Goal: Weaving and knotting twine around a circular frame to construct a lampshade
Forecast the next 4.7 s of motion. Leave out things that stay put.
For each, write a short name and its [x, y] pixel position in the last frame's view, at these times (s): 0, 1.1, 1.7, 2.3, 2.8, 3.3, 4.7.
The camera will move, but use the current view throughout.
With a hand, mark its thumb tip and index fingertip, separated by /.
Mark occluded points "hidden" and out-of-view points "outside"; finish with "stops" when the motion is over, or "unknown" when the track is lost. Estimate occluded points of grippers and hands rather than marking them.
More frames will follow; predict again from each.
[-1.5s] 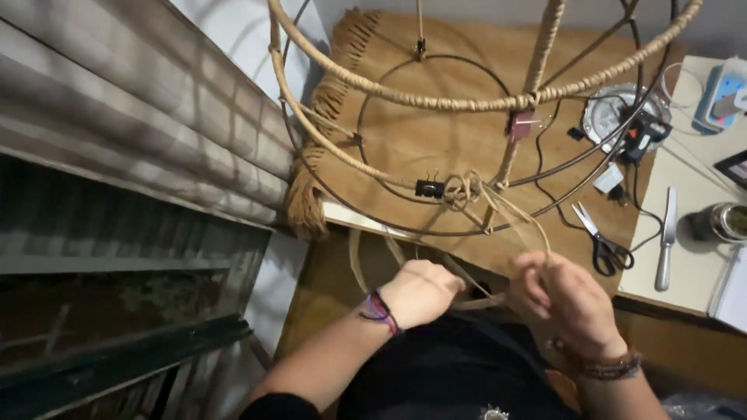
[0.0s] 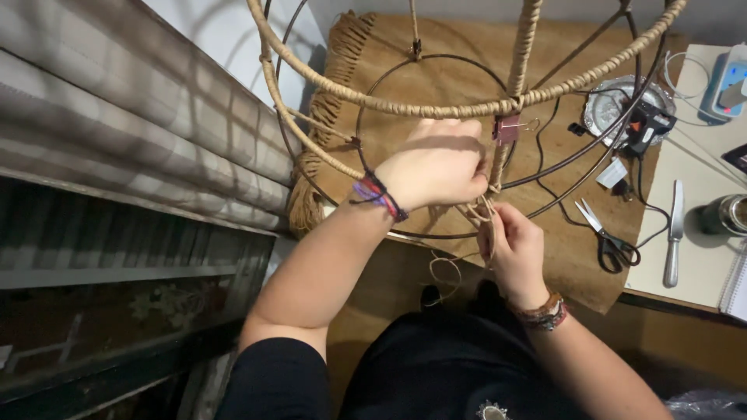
tan twine strand: [482, 212] [475, 218] [467, 231] [484, 231] [467, 225] [467, 224] [485, 222]
left hand: [491, 173]/[470, 160] [494, 278]/[495, 256] [464, 255]/[502, 259] [494, 314]/[473, 337] [448, 306]/[445, 313] [454, 282]/[467, 280] [487, 212]/[477, 208]
right hand: [492, 210]/[475, 217] [497, 244]/[486, 242] [486, 318]/[502, 323] [492, 276]/[466, 270] [548, 270]/[506, 255] [536, 261]/[512, 255] [495, 247]/[508, 251]

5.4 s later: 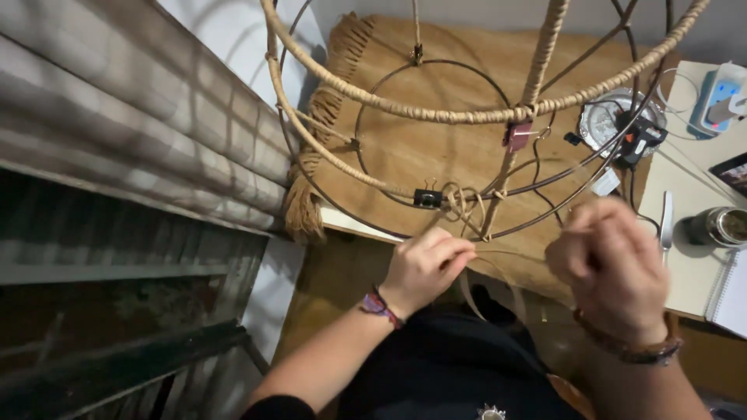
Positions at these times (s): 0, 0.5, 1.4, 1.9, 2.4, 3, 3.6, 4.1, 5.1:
tan twine strand: [479, 239] [491, 241] [467, 229] [492, 223] [473, 241] [485, 227] [468, 232] [459, 220] [482, 216]
left hand: [474, 252]/[471, 248] [523, 311]/[497, 305] [461, 326]/[458, 330] [487, 292]/[515, 263] [484, 297]/[521, 254] [498, 306]/[493, 325] [479, 327]/[474, 330] [501, 283]/[508, 231] [515, 293]/[523, 292]
right hand: [606, 227]/[572, 227] [493, 283]/[485, 274] [584, 264]/[526, 253] [575, 275]/[546, 294] [505, 332]/[494, 335] [502, 308]/[487, 295] [578, 257]/[526, 256] [538, 265]/[497, 252] [542, 239]/[519, 239]

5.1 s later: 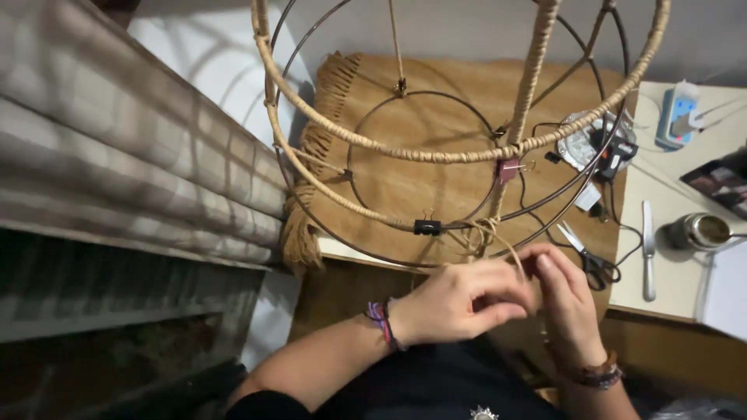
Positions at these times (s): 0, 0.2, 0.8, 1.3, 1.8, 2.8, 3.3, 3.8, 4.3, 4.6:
tan twine strand: [484, 239] [477, 238] [472, 237] [481, 251] [474, 254] [464, 246] [475, 239] [470, 253] [485, 240] [482, 251]
left hand: [523, 312]/[530, 311] [506, 316]/[485, 320] [479, 327]/[469, 335] [455, 312]/[451, 318] [451, 322]/[458, 330] [497, 317]/[478, 295] [475, 242]/[491, 232] [454, 281]/[473, 283] [497, 291]/[534, 277] [472, 301]/[456, 306]
right hand: [541, 257]/[519, 258] [547, 250]/[513, 245] [586, 259]/[557, 282] [575, 276]/[536, 272] [574, 270]/[536, 286] [529, 274]/[505, 266] [527, 265]/[514, 266] [677, 265]/[649, 269] [503, 310]/[501, 311] [528, 244]/[492, 243]

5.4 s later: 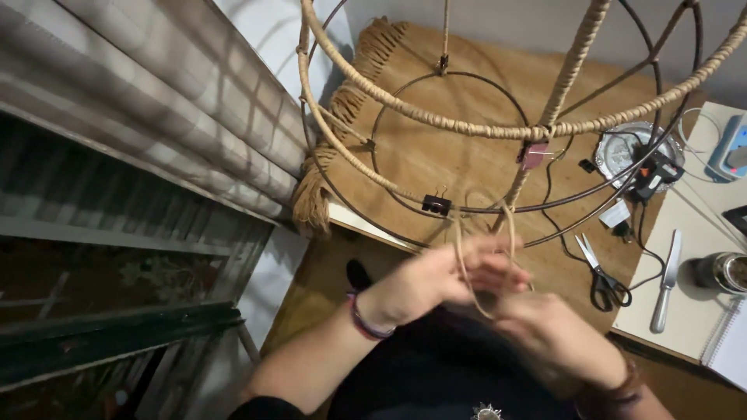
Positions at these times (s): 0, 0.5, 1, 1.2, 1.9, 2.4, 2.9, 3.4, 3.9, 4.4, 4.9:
tan twine strand: [479, 245] [462, 256] [475, 232] [445, 255] [491, 253] [494, 266] [438, 264] [443, 234] [420, 259] [429, 258] [460, 175]
black binder clip: [437, 204] [437, 204] [437, 204] [437, 204] [437, 204] [437, 204] [437, 204] [437, 204] [432, 192] [375, 170] [384, 179]
left hand: [479, 297]/[521, 245] [462, 277]/[506, 248] [481, 279]/[476, 319] [486, 332]/[474, 347] [479, 332]/[484, 348] [464, 329]/[469, 334] [448, 320]/[454, 322] [416, 233]/[428, 227] [437, 216]/[445, 234] [433, 232]/[443, 235] [470, 152]/[461, 160]
right hand: [495, 325]/[493, 327] [478, 344]/[482, 351] [484, 320]/[464, 308] [548, 295]/[517, 311] [520, 325]/[480, 287] [534, 287]/[491, 257] [540, 278]/[504, 256] [493, 241]/[482, 232] [429, 196]/[443, 185] [373, 172]/[385, 159] [458, 185]/[464, 182]

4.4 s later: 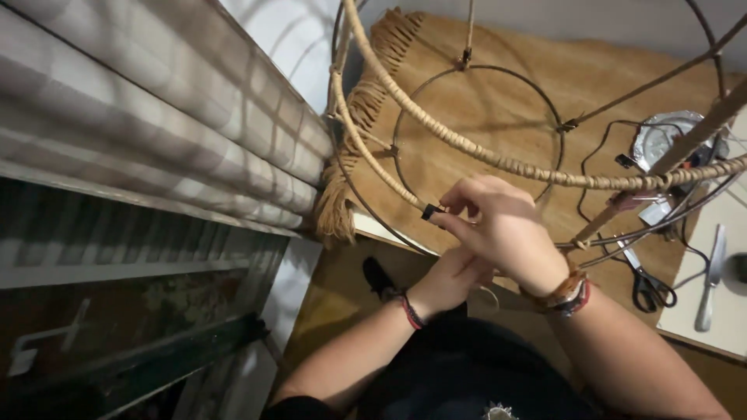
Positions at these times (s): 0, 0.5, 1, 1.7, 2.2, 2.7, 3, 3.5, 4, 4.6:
tan twine strand: [484, 292] [525, 212] [578, 248] [533, 295] [539, 273] [521, 296] [512, 270] [522, 276] [525, 284] [539, 301]
left hand: [487, 264]/[498, 266] [535, 186]/[521, 192] [492, 217]/[491, 212] [517, 264]/[531, 279] [536, 302]/[496, 298] [532, 303]/[518, 333] [516, 311]/[508, 304] [538, 306]/[521, 297] [527, 299]/[507, 326] [536, 309]/[497, 309]
right hand: [435, 220]/[448, 204] [526, 226]/[534, 223] [578, 301]/[549, 305] [608, 373]/[601, 357] [563, 329]/[535, 286] [536, 361]/[545, 360] [610, 347]/[581, 361] [515, 283]/[529, 265] [529, 347]/[543, 354] [556, 323]/[535, 291]

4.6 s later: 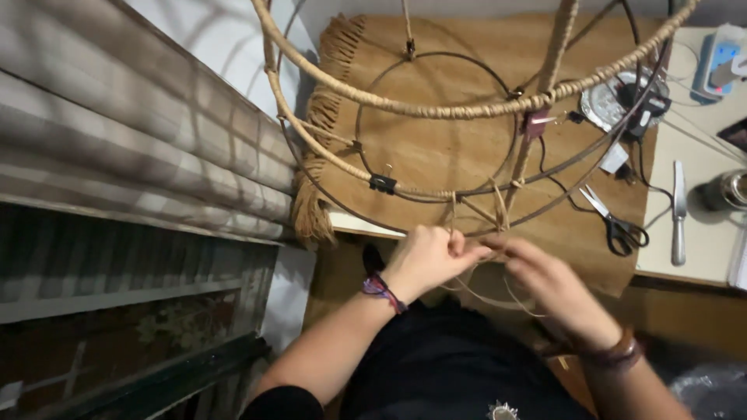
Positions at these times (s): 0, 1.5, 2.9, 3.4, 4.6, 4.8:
tan twine strand: [490, 245] [485, 231] [474, 265] [463, 218] [471, 241] [488, 232]
left hand: [487, 252]/[454, 262] [454, 219]/[452, 233] [459, 216]/[488, 235] [487, 240]/[456, 245] [481, 231]/[467, 239] [471, 218]/[490, 220]
right hand: [508, 263]/[487, 238] [527, 225]/[504, 218] [549, 310]/[543, 310] [540, 237]/[507, 206] [535, 264]/[488, 276] [549, 259]/[514, 274]

